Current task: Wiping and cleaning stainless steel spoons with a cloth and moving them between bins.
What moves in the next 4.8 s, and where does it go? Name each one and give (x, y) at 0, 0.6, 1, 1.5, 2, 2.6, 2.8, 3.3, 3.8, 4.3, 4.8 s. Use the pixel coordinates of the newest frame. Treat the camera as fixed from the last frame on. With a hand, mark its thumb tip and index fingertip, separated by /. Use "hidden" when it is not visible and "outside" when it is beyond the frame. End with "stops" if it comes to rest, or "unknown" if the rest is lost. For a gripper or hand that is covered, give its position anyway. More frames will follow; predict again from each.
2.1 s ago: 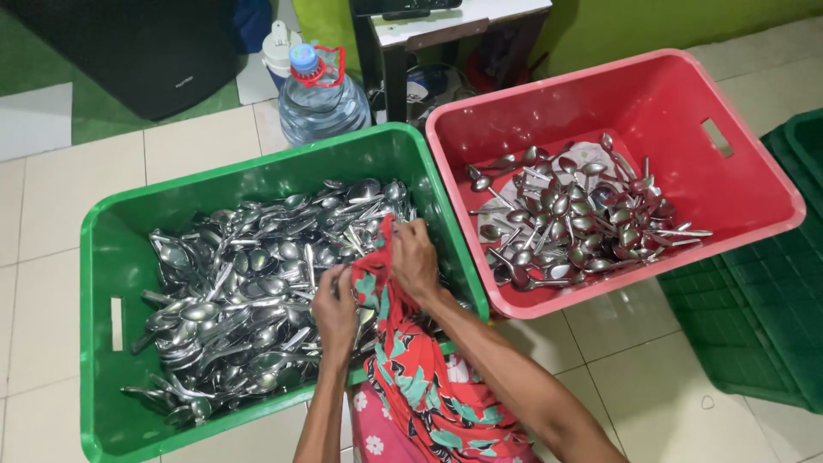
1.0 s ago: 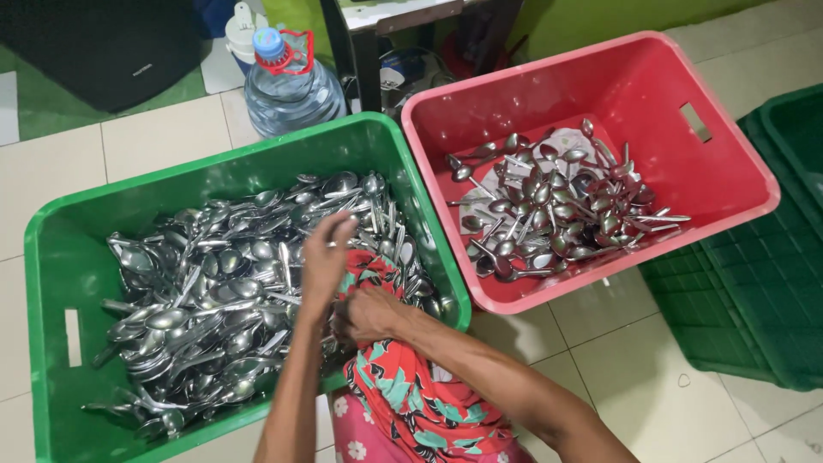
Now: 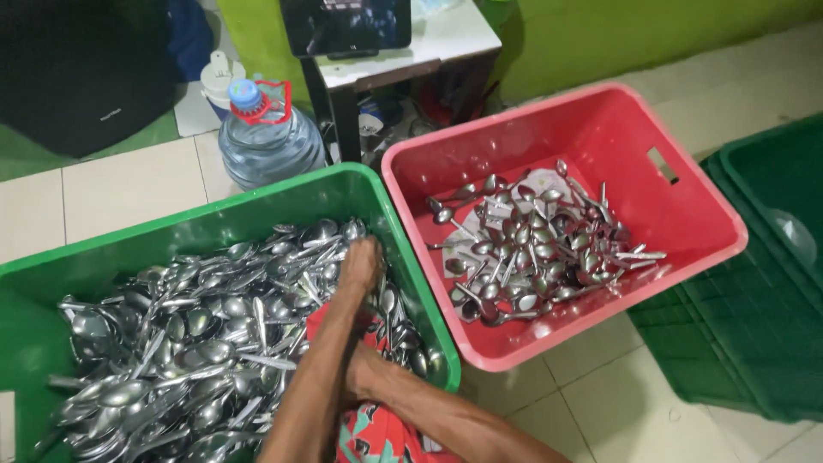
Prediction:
red and teal patterned cloth: (375, 422) (388, 400) (385, 412) (386, 407) (384, 405) (380, 410) (381, 402) (383, 404) (382, 408) (379, 399) (385, 407)
stainless steel spoon: hidden (293, 308) (311, 315) (320, 315) (298, 297) (307, 318) (316, 313) (316, 302) (297, 302) (299, 297) (332, 302)
left hand: (377, 253)/(376, 254) (294, 307)/(290, 304) (308, 340)/(324, 357) (313, 344)/(325, 364) (299, 341)/(307, 320) (306, 340)/(321, 345) (306, 342)/(322, 346) (304, 338)/(317, 337) (295, 336)/(293, 325) (296, 337)/(305, 330) (309, 305)/(295, 324)
right hand: (331, 351)/(343, 349) (328, 329)/(334, 330) (320, 310)/(315, 302) (335, 287)/(333, 285) (344, 272)/(342, 256) (321, 287)/(309, 277) (342, 264)/(336, 257) (350, 263)/(343, 261) (345, 277)/(346, 263) (348, 255)/(347, 256) (314, 302)/(324, 308)

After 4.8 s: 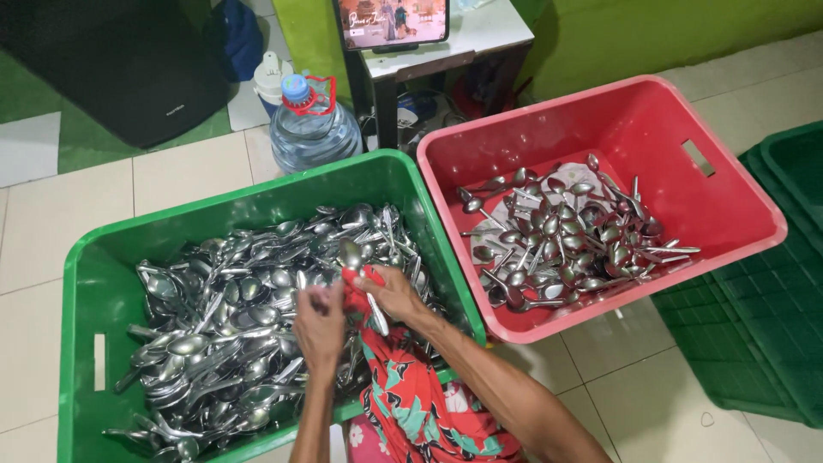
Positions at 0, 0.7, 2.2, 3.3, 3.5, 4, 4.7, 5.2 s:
red and teal patterned cloth: (411, 383) (411, 387) (411, 388) (412, 393) (410, 397) (412, 397) (397, 374) (413, 375)
stainless steel spoon: (364, 284) (319, 272) (298, 283) (307, 291) (259, 315) hidden hidden hidden
left hand: (344, 285)/(330, 303) (310, 266)/(327, 259) (304, 272)/(298, 270) (297, 276)/(304, 270) (224, 298)/(227, 298) (352, 221)/(352, 208) (341, 252)/(335, 235) (322, 297)/(319, 293)
right hand: (348, 282)/(356, 289) (331, 293)/(329, 287) (334, 325)/(356, 325) (341, 326)/(327, 320) (354, 354)/(349, 347) (354, 362)/(357, 347) (360, 343)/(357, 333) (372, 275)/(380, 278)

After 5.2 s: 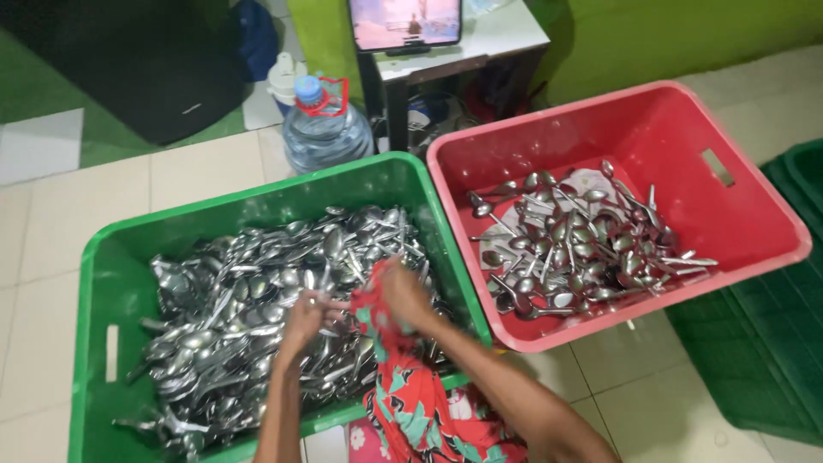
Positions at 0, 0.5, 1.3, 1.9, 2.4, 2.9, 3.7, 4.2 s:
stainless steel spoon: (331, 257) (351, 297) (364, 282) (356, 273) (346, 278) (324, 329) (318, 296) (302, 289)
left hand: (325, 300)/(322, 296) (345, 316)/(358, 318) (351, 318)/(364, 325) (351, 309)/(366, 321) (335, 289)/(315, 279) (272, 275)/(292, 268) (285, 278)/(304, 274) (298, 274)/(292, 277)
right hand: (375, 281)/(383, 284) (369, 275)/(364, 270) (401, 252)/(395, 245) (368, 271)/(364, 264) (358, 295)/(361, 303) (352, 351)/(367, 355) (350, 322)/(343, 310) (356, 266)/(354, 250)

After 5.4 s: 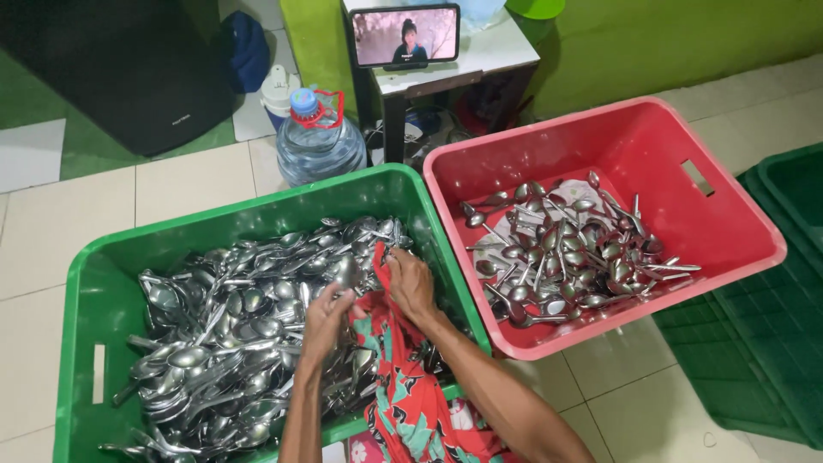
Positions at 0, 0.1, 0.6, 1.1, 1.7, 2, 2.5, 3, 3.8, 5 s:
red and teal patterned cloth: (406, 383) (401, 378) (400, 371) (406, 390) (410, 393) (408, 385) (411, 386) (411, 393) (409, 381) (400, 363)
stainless steel spoon: (343, 279) (326, 278) (321, 334) (331, 307) (342, 309) (388, 321) (368, 317) (360, 284) (357, 276) hidden
left hand: (351, 293)/(351, 284) (323, 281)/(339, 279) (310, 285)/(327, 258) (327, 294)/(331, 296) (337, 302)/(347, 293) (363, 295)/(372, 321) (366, 307)/(370, 283) (371, 319)/(373, 312) (351, 295)/(361, 298) (362, 296)/(356, 296)
right hand: (390, 259)/(385, 253) (384, 259)/(378, 248) (395, 257)/(387, 267) (351, 289)/(330, 276) (351, 292)/(341, 276) (384, 256)/(385, 267) (392, 250)/(390, 258) (363, 264)/(367, 282) (382, 251)/(381, 246) (400, 236)/(382, 225)

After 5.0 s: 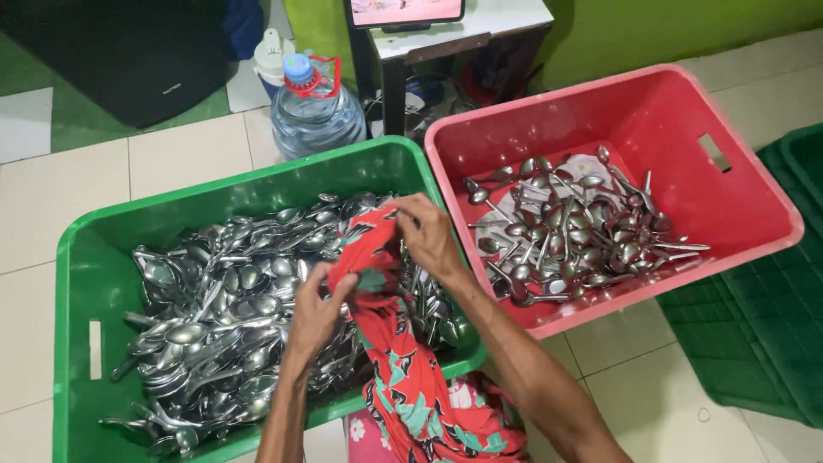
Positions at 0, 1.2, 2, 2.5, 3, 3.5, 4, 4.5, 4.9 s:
red and teal patterned cloth: (401, 347) (393, 340) (413, 362) (411, 363) (414, 367) (412, 372) (414, 377) (415, 383) (418, 384)
stainless steel spoon: hidden hidden hidden hidden hidden hidden (284, 292) (357, 284) (358, 280)
left hand: (363, 280)/(356, 280) (364, 227)/(371, 248) (282, 302)/(280, 300) (294, 304)/(305, 294) (259, 312)/(253, 303) (294, 331)/(288, 329) (294, 313)/(283, 302) (349, 299)/(358, 308) (353, 305)/(364, 314)
right hand: (402, 218)/(383, 206) (391, 291)/(383, 271) (395, 235)/(397, 245) (390, 274)/(391, 265) (396, 250)/(392, 243) (396, 251)/(395, 254) (380, 261)/(379, 250) (373, 269)/(365, 261) (378, 257)/(373, 255)

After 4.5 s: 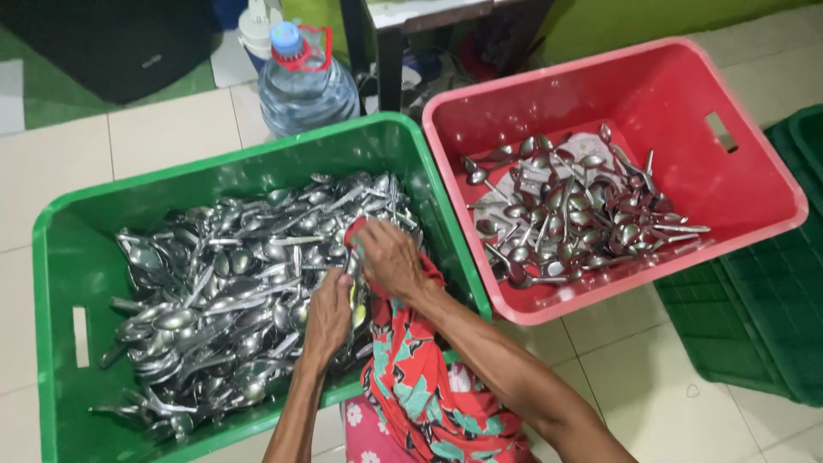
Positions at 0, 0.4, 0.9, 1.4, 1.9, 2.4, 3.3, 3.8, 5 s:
red and teal patterned cloth: (411, 363) (415, 363) (412, 358) (412, 362) (408, 349) (401, 333) (408, 349) (406, 364) (411, 359)
stainless steel spoon: (351, 264) (353, 259) (352, 258) (348, 265) (335, 244) (305, 232) (378, 265) (377, 305) (338, 239)
left hand: (343, 278)/(353, 288) (347, 284)/(359, 294) (337, 279)/(359, 286) (337, 281)/(347, 286) (329, 279)/(338, 280) (309, 269)/(320, 263) (359, 269)/(361, 255) (328, 240)/(347, 240) (326, 257)/(343, 258)
right hand: (368, 248)/(359, 239) (373, 235)/(367, 233) (366, 232)/(364, 219) (361, 245)/(351, 232) (384, 218)/(385, 210) (399, 220)/(394, 215) (370, 236)/(360, 233) (336, 267)/(349, 277) (368, 254)/(369, 238)

